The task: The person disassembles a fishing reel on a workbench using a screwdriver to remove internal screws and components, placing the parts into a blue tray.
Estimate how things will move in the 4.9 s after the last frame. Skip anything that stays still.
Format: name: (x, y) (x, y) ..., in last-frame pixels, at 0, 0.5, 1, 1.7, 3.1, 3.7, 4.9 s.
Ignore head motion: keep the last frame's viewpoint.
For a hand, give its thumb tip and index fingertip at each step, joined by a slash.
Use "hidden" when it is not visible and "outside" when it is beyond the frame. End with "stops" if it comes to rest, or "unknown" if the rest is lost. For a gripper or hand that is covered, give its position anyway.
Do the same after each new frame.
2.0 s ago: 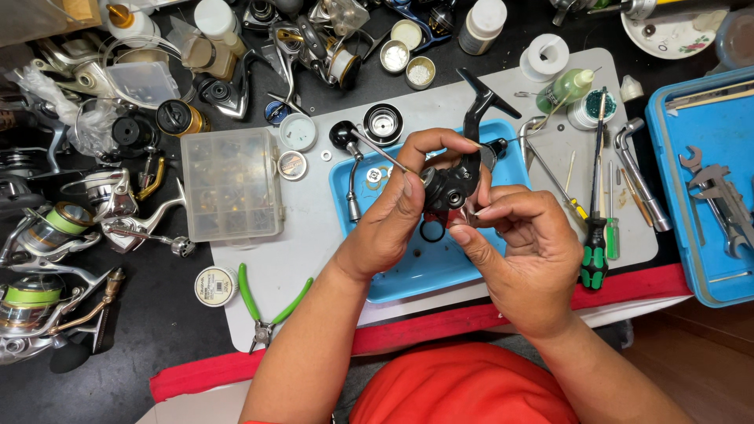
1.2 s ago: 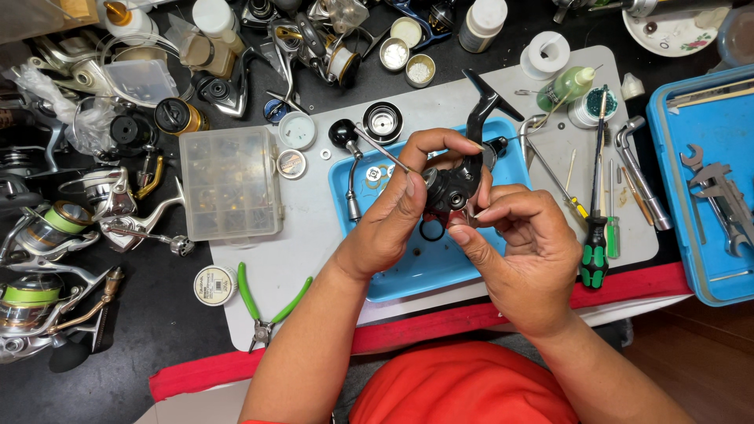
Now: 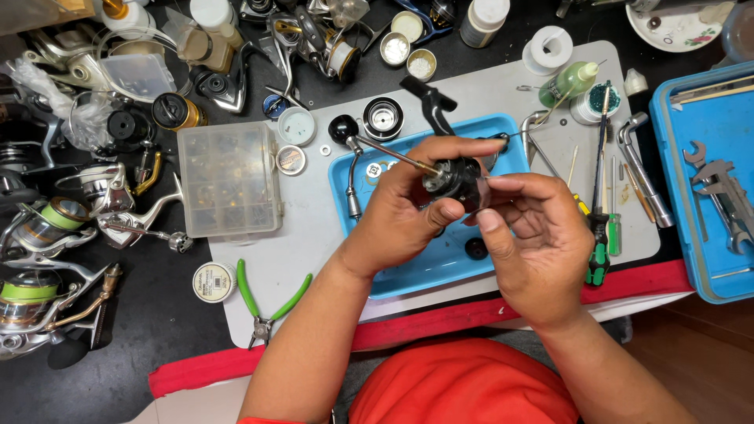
black fishing reel body: (459, 181) (360, 142) (351, 137) (300, 123) (373, 119) (381, 130) (409, 151)
tiny metal screw: hidden hidden hidden (480, 245) (435, 143) (440, 161) (444, 154)
left hand: (458, 208)/(488, 148) (322, 152)/(369, 112) (311, 148)/(360, 96) (244, 140)/(292, 85) (357, 131)/(374, 74) (366, 145)/(387, 82) (424, 170)/(421, 124)
right hand: (486, 214)/(499, 184) (448, 245)/(448, 239) (441, 254)/(447, 251) (486, 253)/(487, 247) (443, 152)/(447, 137) (446, 161)/(458, 156) (444, 163)/(455, 152)

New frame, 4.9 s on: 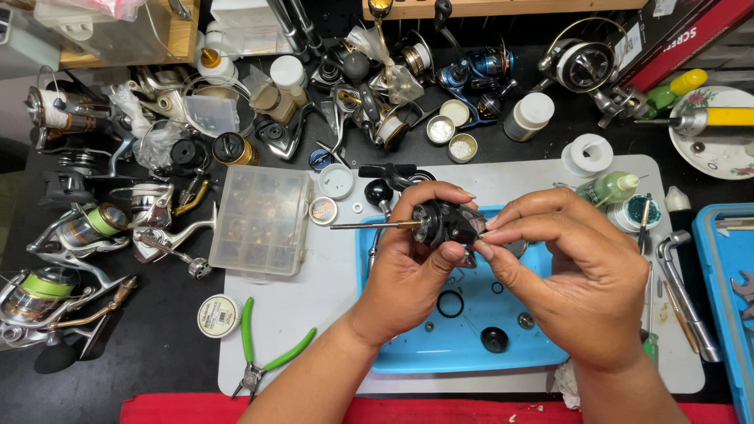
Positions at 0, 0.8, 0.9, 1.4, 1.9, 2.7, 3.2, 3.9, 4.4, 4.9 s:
black fishing reel body: (447, 225) (439, 216) (438, 213) (435, 210) (436, 204) (469, 232) (469, 235) (467, 237) (469, 242) (494, 257)
green and black screwdriver: (616, 323) (616, 323) (616, 323) (616, 323) (616, 323) (635, 332) (632, 383) (597, 353) (594, 352) (584, 349)
left hand: (460, 247)/(462, 202) (446, 234)/(456, 190) (444, 231)/(455, 188) (432, 227)/(456, 185) (461, 226)/(452, 180) (501, 266)/(489, 217) (504, 264)/(491, 221) (501, 265)/(493, 222) (501, 265)/(494, 225) (512, 285)/(516, 242)
right hand: (479, 243)/(492, 235) (476, 253)/(474, 238) (473, 251)/(471, 236) (473, 249)/(471, 237) (668, 266)/(658, 256) (614, 353)/(640, 333) (626, 411)/(655, 369) (592, 381)/(618, 342) (590, 377)/(617, 344) (575, 375)/(585, 346)

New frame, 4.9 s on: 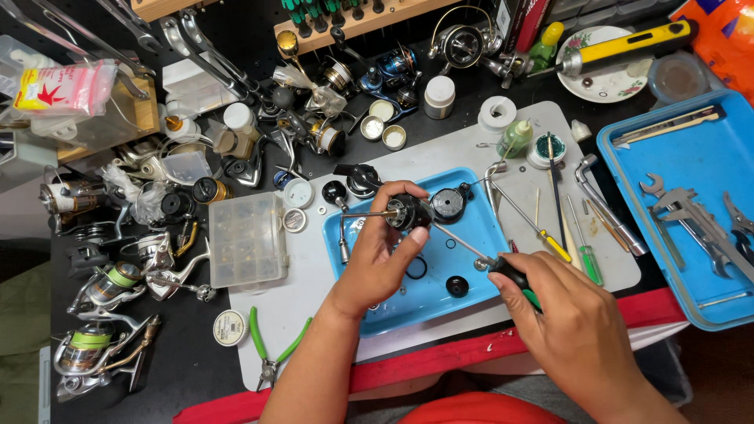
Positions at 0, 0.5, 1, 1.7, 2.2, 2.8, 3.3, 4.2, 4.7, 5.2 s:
black fishing reel body: (408, 213) (415, 218) (413, 218) (413, 220) (412, 219) (426, 228) (425, 230) (442, 252) (446, 257) (426, 268)
green and black screwdriver: (497, 265) (494, 273) (496, 276) (496, 278) (493, 275) (547, 248) (535, 242) hidden hidden (530, 246)
left hand: (424, 230)/(423, 198) (421, 227)/(429, 201) (419, 227)/(428, 201) (420, 228)/(430, 205) (422, 226)/(429, 200) (446, 247)/(443, 207) (444, 254)/(431, 213) (458, 285)/(460, 240) (460, 293)/(464, 244) (385, 277)/(445, 261)
right hand: (495, 286)/(502, 263) (491, 292)/(491, 267) (487, 297)/(507, 273) (486, 295)/(505, 279) (481, 292)/(502, 279) (541, 266)/(555, 247) (531, 256)/(542, 240) (465, 263)/(482, 268) (471, 270)/(490, 277) (551, 287)/(549, 246)

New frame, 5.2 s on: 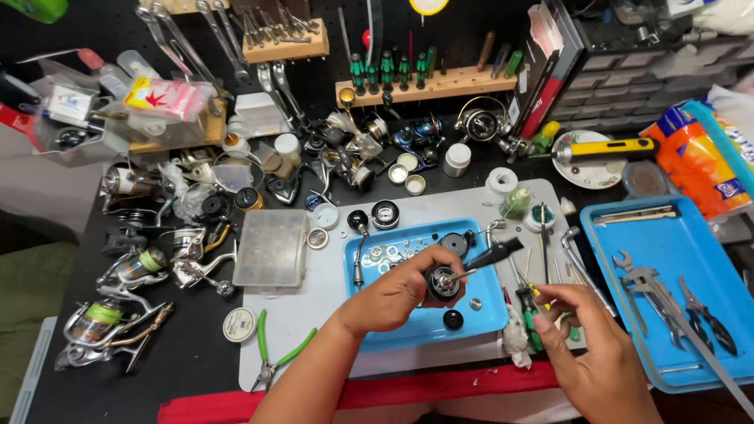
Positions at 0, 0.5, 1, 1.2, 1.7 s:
black fishing reel body: (447, 279) (480, 396) outside outside outside
left hand: (419, 277)/(459, 280) (435, 374)/(501, 398) outside outside outside
right hand: (539, 320)/(539, 289) (546, 376)/(526, 370) outside outside outside

